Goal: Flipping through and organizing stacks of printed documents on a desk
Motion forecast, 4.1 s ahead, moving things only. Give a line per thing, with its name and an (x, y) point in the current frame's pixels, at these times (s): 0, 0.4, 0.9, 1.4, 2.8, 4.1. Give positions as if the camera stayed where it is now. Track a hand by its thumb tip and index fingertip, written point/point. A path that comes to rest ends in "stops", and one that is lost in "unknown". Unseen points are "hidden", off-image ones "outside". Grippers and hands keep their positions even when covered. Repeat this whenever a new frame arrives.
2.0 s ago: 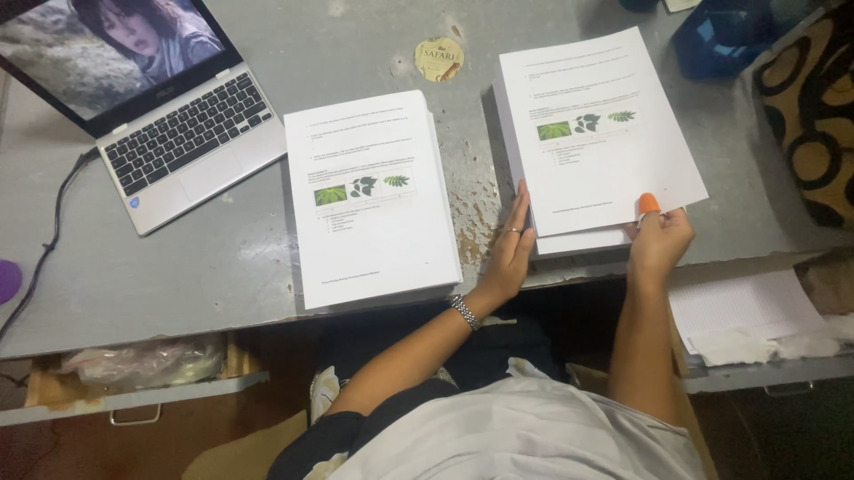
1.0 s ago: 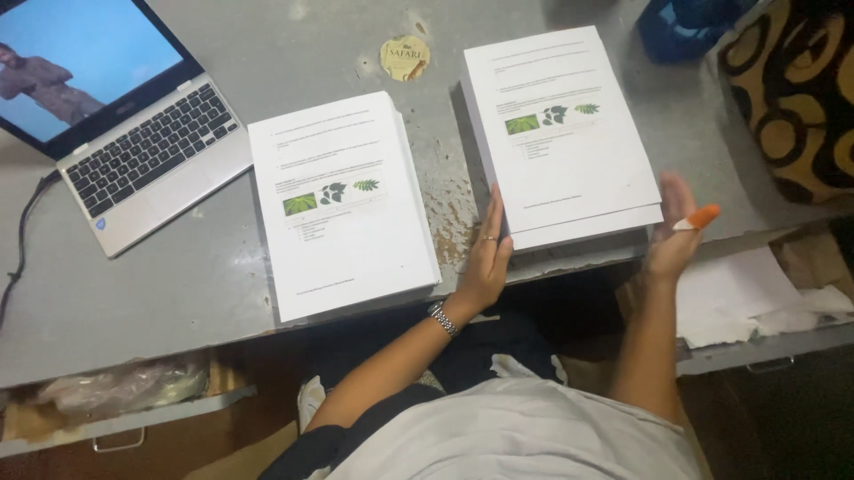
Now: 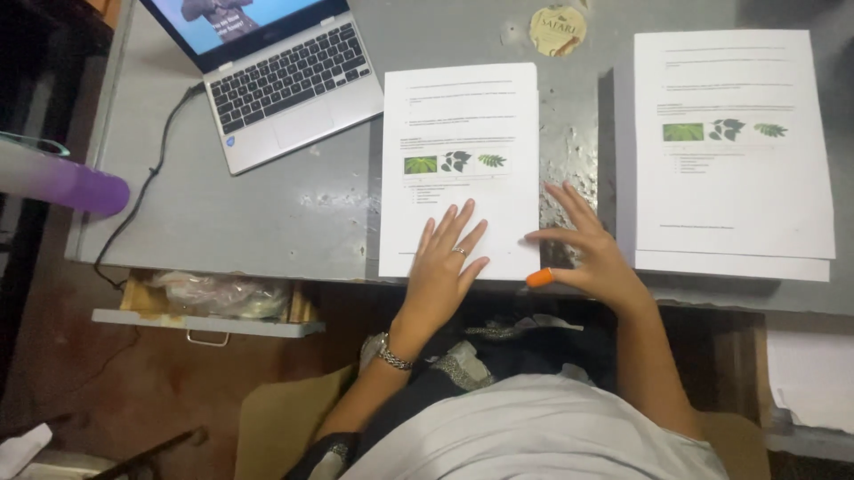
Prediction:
left hand: (487, 260)/(488, 223) (502, 284)/(475, 212) (461, 253)/(475, 217) (475, 258)/(474, 218) (469, 251)/(474, 214) (467, 247)/(475, 216)
right hand: (525, 283)/(523, 238) (494, 260)/(499, 219) (501, 252)/(516, 205) (499, 257)/(516, 218) (499, 252)/(510, 230) (513, 268)/(517, 235)

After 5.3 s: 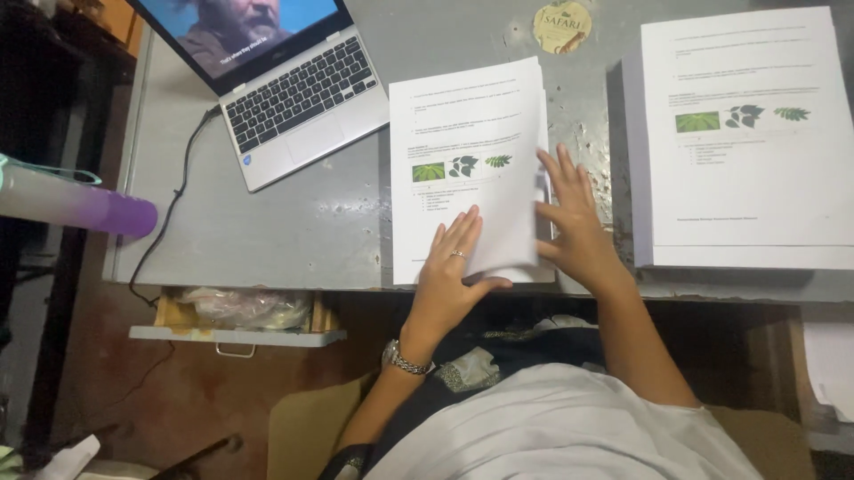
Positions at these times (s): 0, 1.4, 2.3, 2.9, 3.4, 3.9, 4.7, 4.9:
set of printed sheets with leaf pictures: (467, 172) (464, 170) (456, 170) (463, 266) (473, 223) (462, 229) (723, 247) (845, 157)
left hand: (504, 275)/(482, 218) (472, 251)/(479, 216) (477, 280)/(485, 232) (355, 276)/(350, 269) (386, 254)/(367, 248) (382, 247)/(366, 244) (516, 198)/(561, 188) (597, 197)/(631, 169)
right hand: (514, 253)/(518, 215) (529, 276)/(525, 229) (482, 253)/(476, 232) (602, 281)/(581, 279) (561, 236)/(570, 221) (564, 232)/(559, 225) (823, 309)/(813, 299) (836, 312)/(848, 308)

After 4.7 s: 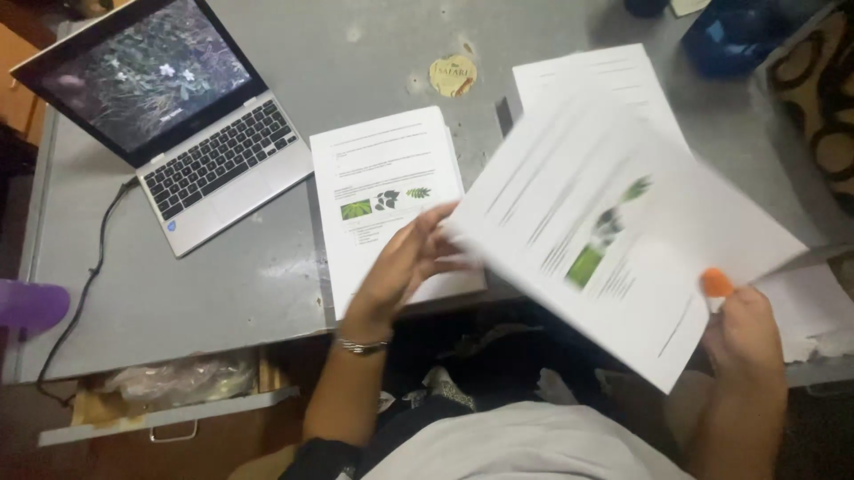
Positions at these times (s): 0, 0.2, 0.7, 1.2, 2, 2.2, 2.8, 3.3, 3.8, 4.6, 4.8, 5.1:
set of printed sheets with leaf pictures: (617, 237) (683, 153) (624, 138) (620, 139) (614, 145) stops
left hand: (432, 219)/(472, 206) (503, 210)/(527, 183) (538, 235)/(541, 198) (552, 240)/(548, 202) (556, 241)/(550, 202) (555, 242)/(550, 203) (559, 241)/(548, 201) (448, 274)/(451, 242) (440, 278)/(420, 246) (456, 304)/(416, 244) (410, 283)/(415, 246) (422, 284)/(414, 243)
right hand: (701, 275)/(694, 269) (715, 277)/(722, 272) (674, 218)/(671, 219) (669, 214)/(667, 213) (660, 209)/(661, 207) (658, 211)/(658, 211) (777, 237)/(729, 244) (509, 275)/(506, 249) (475, 281)/(466, 255) (448, 274)/(446, 254) (455, 276)/(456, 235) (450, 278)/(451, 252)

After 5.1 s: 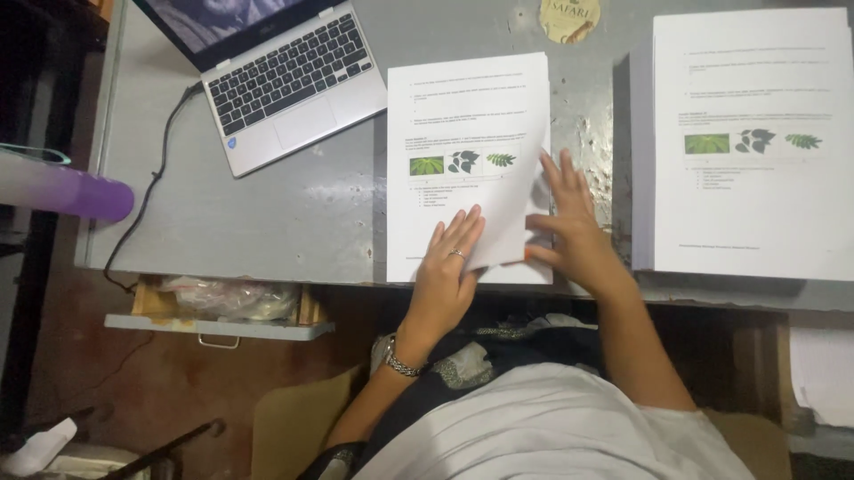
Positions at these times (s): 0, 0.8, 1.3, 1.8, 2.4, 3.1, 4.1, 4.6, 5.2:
left hand: (483, 262)/(484, 215) (472, 251)/(482, 215) (475, 253)/(482, 215) (465, 255)/(481, 213) (479, 252)/(482, 216) (501, 271)/(483, 213) (481, 254)/(483, 214) (489, 261)/(483, 215) (495, 267)/(481, 213)
right hand: (513, 260)/(521, 231) (536, 273)/(530, 239) (537, 276)/(543, 228) (527, 279)/(535, 227) (534, 267)/(527, 236) (512, 247)/(517, 215) (514, 258)/(523, 229) (513, 252)/(525, 225) (508, 248)/(510, 203)

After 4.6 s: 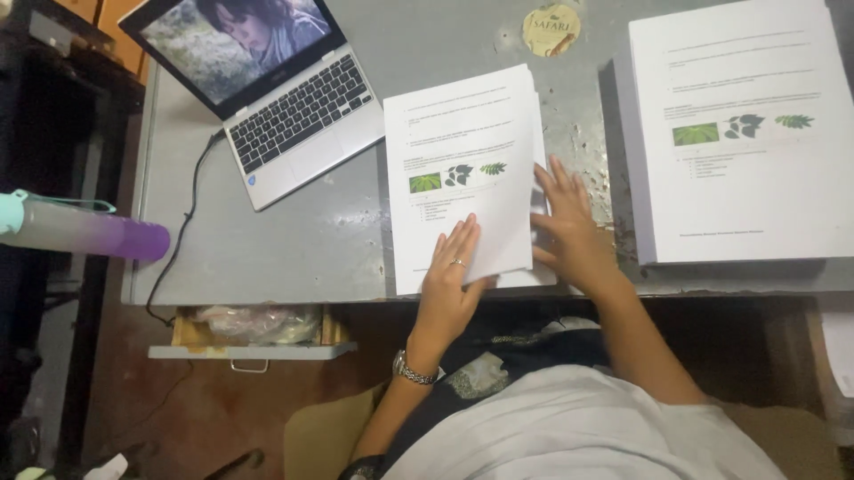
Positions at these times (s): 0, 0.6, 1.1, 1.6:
set of printed sheets with leaf pictures: (462, 179) (461, 177) (460, 178) (446, 209)
left hand: (488, 266)/(479, 223) (495, 272)/(477, 222) (468, 269)/(478, 224) (442, 282)/(412, 236)
right hand: (514, 257)/(523, 230) (509, 254)/(505, 210) (468, 277)/(503, 213) (532, 249)/(520, 230)

